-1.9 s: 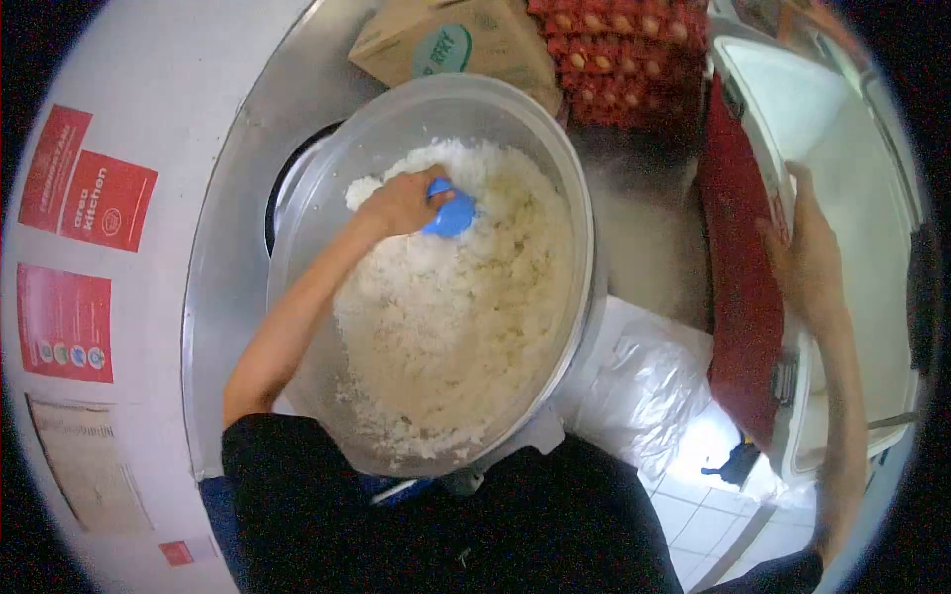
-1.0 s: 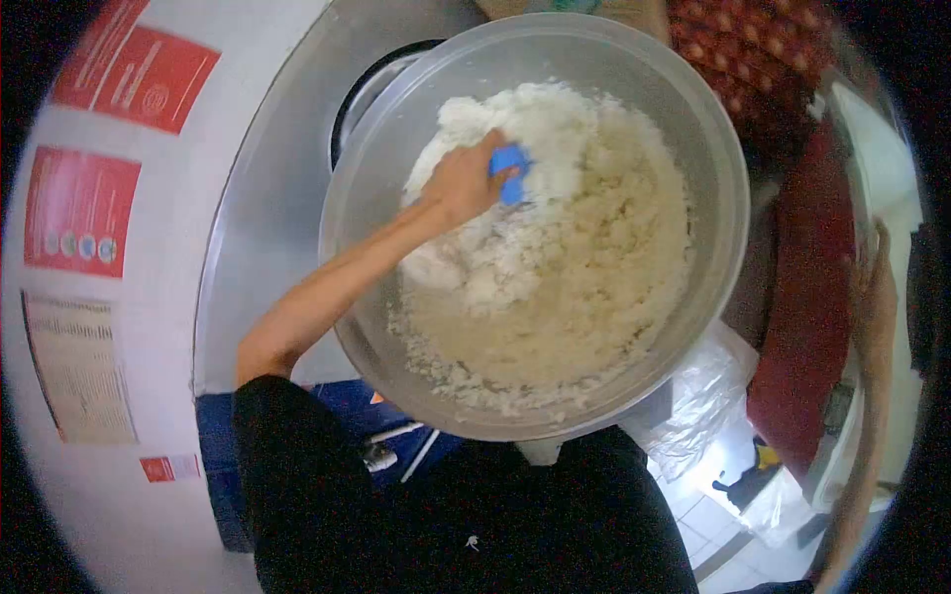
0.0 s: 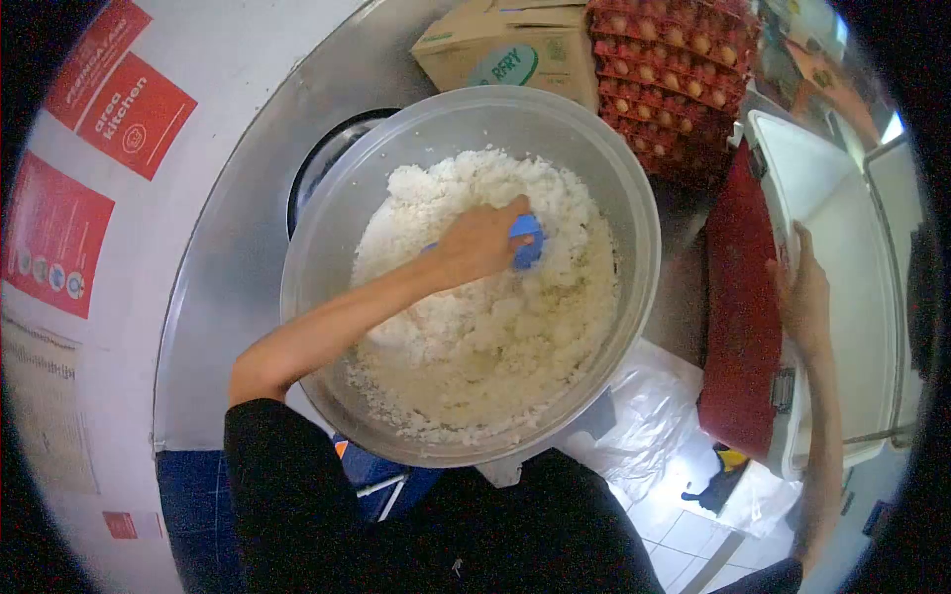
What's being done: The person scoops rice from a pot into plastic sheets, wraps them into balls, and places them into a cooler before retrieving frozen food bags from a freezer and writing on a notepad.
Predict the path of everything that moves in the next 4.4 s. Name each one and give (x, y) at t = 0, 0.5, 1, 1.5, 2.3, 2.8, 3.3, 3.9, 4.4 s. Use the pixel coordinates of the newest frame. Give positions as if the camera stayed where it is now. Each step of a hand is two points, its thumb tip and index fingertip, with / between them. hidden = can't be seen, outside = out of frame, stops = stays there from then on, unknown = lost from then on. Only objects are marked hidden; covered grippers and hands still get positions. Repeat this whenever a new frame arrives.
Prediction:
blue plastic rice scoop: (523, 241) (415, 299) (358, 373) (471, 283) (424, 281) (531, 356) (502, 307) (547, 365) (562, 350)
left hand: (525, 240)/(522, 212) (423, 280)/(417, 263) (367, 347)/(369, 326) (482, 269)/(478, 250) (427, 263)/(431, 267) (536, 321)/(539, 322) (489, 266)/(502, 282) (533, 319)/(549, 325) (555, 314)/(558, 312)

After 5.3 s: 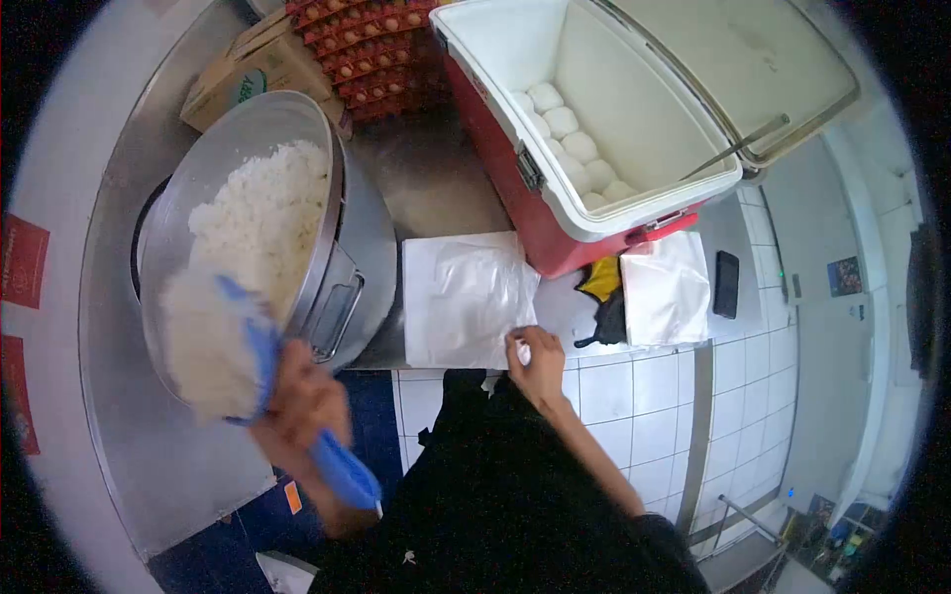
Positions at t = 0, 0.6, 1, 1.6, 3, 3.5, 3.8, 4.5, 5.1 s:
blue plastic rice scoop: (264, 371) (417, 330) (467, 308) (473, 306) (269, 237) stops
plastic sheet wrapping a rice ball: (481, 300) (483, 294) (486, 291) (481, 290) (471, 309) (473, 325) (462, 325) (471, 314) (474, 313)
left hand: (226, 354)/(256, 316) (392, 330)/(420, 311) (490, 315)/(458, 293) (500, 307)/(475, 280) (441, 281)/(447, 260) (441, 328)/(444, 317) (449, 325)/(445, 308) (415, 307)/(421, 291) (440, 330)/(447, 314)
right hand: (504, 345)/(509, 334) (527, 320)/(529, 324) (525, 328)/(528, 334) (519, 330)/(528, 326) (495, 290)/(490, 282) (512, 309)/(503, 299) (463, 330)/(450, 310) (494, 328)/(498, 322) (505, 332)/(501, 315)

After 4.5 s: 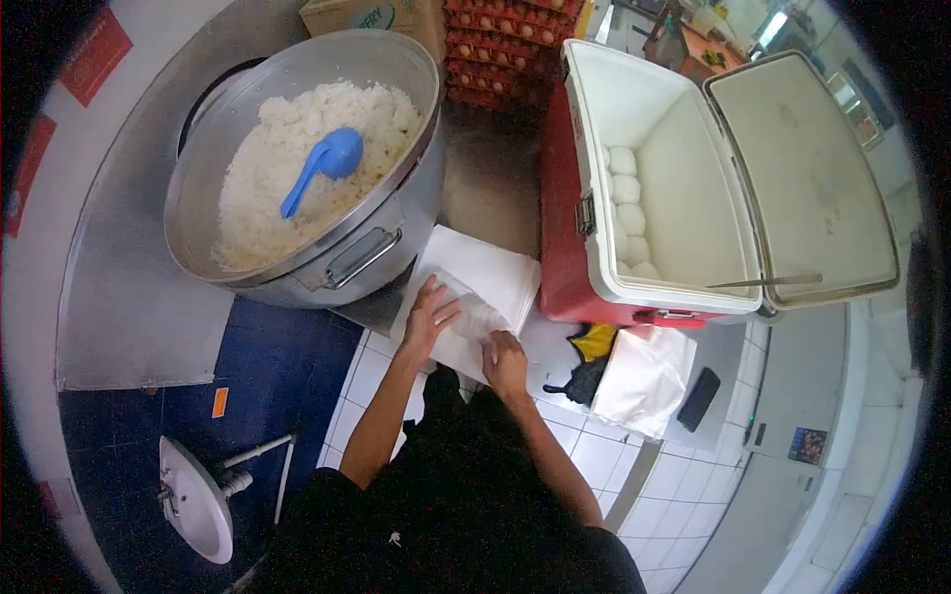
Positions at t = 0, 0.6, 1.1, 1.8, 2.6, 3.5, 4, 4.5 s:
blue plastic rice scoop: (331, 159) (331, 159) (331, 159) (331, 159) (331, 159) (344, 151) (306, 178) (367, 225)
plastic sheet wrapping a rice ball: (471, 316) (473, 317) (473, 315) (475, 314) (554, 332) hidden hidden hidden
left hand: (426, 286)/(437, 275) (437, 317)/(450, 306) (459, 294)/(466, 269) (460, 321)/(458, 300) (544, 346)/(541, 320) (315, 149)/(329, 125) (296, 156)/(307, 150) (359, 178)/(361, 189)
right hand: (485, 338)/(491, 335) (493, 347)/(497, 330) (493, 329)/(514, 303) (485, 326)/(500, 320) (546, 328)/(578, 301) (651, 212)/(660, 213) (655, 128)/(658, 129) (663, 130)/(664, 126)

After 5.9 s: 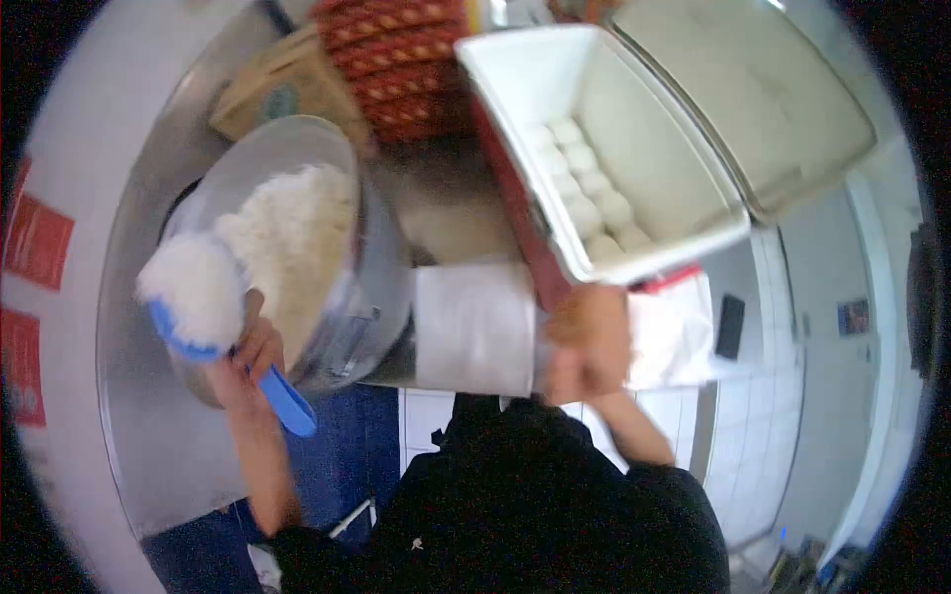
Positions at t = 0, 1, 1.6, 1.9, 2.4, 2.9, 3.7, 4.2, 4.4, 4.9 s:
blue plastic rice scoop: (208, 334) (471, 330) (475, 318) (364, 303) (302, 254) stops
plastic sheet wrapping a rice ball: (474, 327) (474, 327) (474, 327) (474, 327) (478, 328) (475, 351) stops
left hand: (226, 294)/(252, 265) (489, 327)/(472, 303) (485, 328)/(467, 311) (397, 364)/(346, 341) (454, 377)/(455, 358) (445, 344)/(435, 323) (448, 355)/(447, 347) (450, 370)/(454, 359) (452, 354)/(443, 331) (453, 348)/(455, 339)
right hand: (552, 309)/(553, 308) (494, 377)/(495, 356) (506, 374)/(501, 358) (505, 372)/(500, 359) (518, 371)/(505, 352) (507, 348)/(514, 337) (510, 359)/(503, 348) (512, 365)/(502, 352) (502, 349)/(500, 327) (497, 347)/(499, 343)

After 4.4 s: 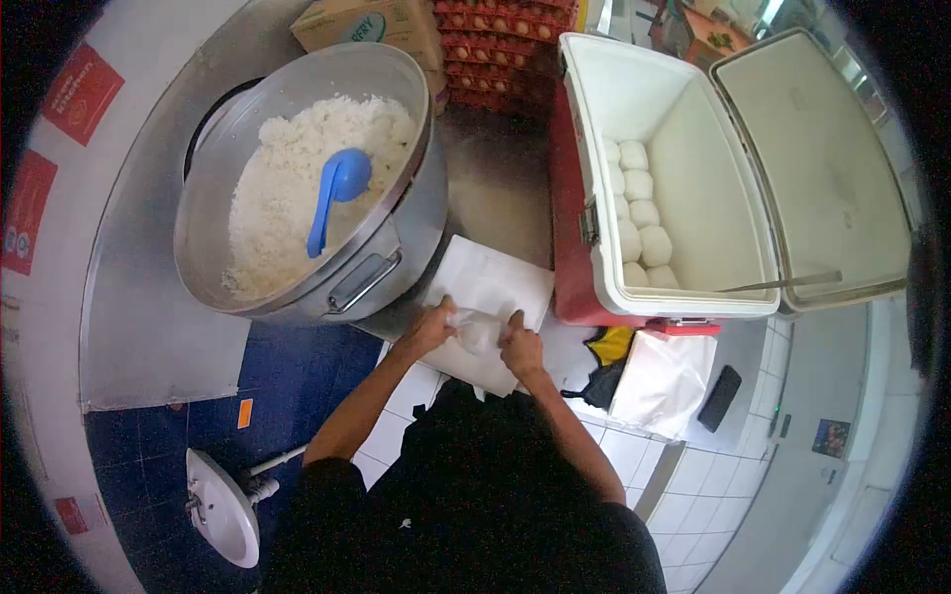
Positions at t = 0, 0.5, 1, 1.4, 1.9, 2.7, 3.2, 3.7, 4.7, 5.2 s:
blue plastic rice scoop: (342, 183) (342, 183) (342, 183) (342, 183) (342, 183) (349, 179) (335, 188) (392, 218) (223, 217) (449, 332)
plastic sheet wrapping a rice ball: (477, 331) (478, 336) (488, 326) (538, 332) (733, 283) hidden hidden hidden hidden hidden
left hand: (453, 330)/(452, 304) (456, 324)/(461, 317) (471, 324)/(475, 315) (520, 329)/(529, 308) (644, 351)/(659, 302) (336, 174)/(330, 156) (313, 164)/(314, 163) (381, 176)/(387, 193) (220, 171)/(263, 155) (441, 316)/(462, 325)
right hand: (502, 342)/(508, 320) (499, 338)/(502, 335) (497, 327)/(511, 322) (531, 330)/(559, 317) (752, 241)/(747, 234) (615, 228)/(619, 223) (613, 133)/(619, 129) (567, 106)/(575, 105) (558, 158)/(582, 127) (488, 379)/(495, 356)

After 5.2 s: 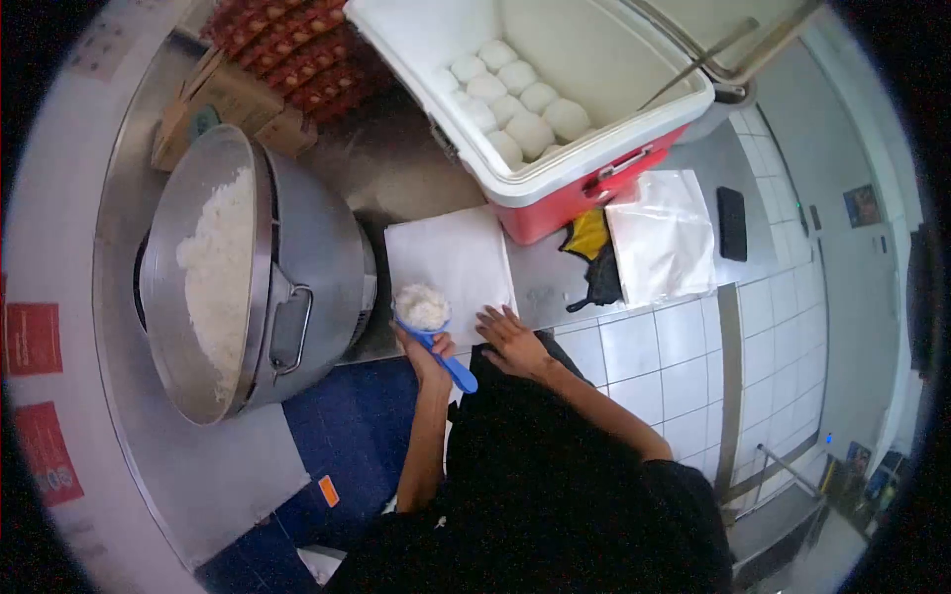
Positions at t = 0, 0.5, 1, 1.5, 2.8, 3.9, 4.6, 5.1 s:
blue plastic rice scoop: (426, 324) (456, 283) (454, 277) (280, 330) hidden hidden hidden hidden
left hand: (403, 316)/(427, 312) (467, 289)/(441, 262) (459, 281)/(436, 258) (296, 372)/(256, 330) (774, 292)/(767, 289) (875, 245)/(871, 243) unknown
right hand: (487, 345)/(481, 320) (492, 337)/(481, 321) (490, 337)/(481, 325) (535, 350)/(532, 335) (813, 393)/(808, 394) (908, 285)/(908, 287) unknown

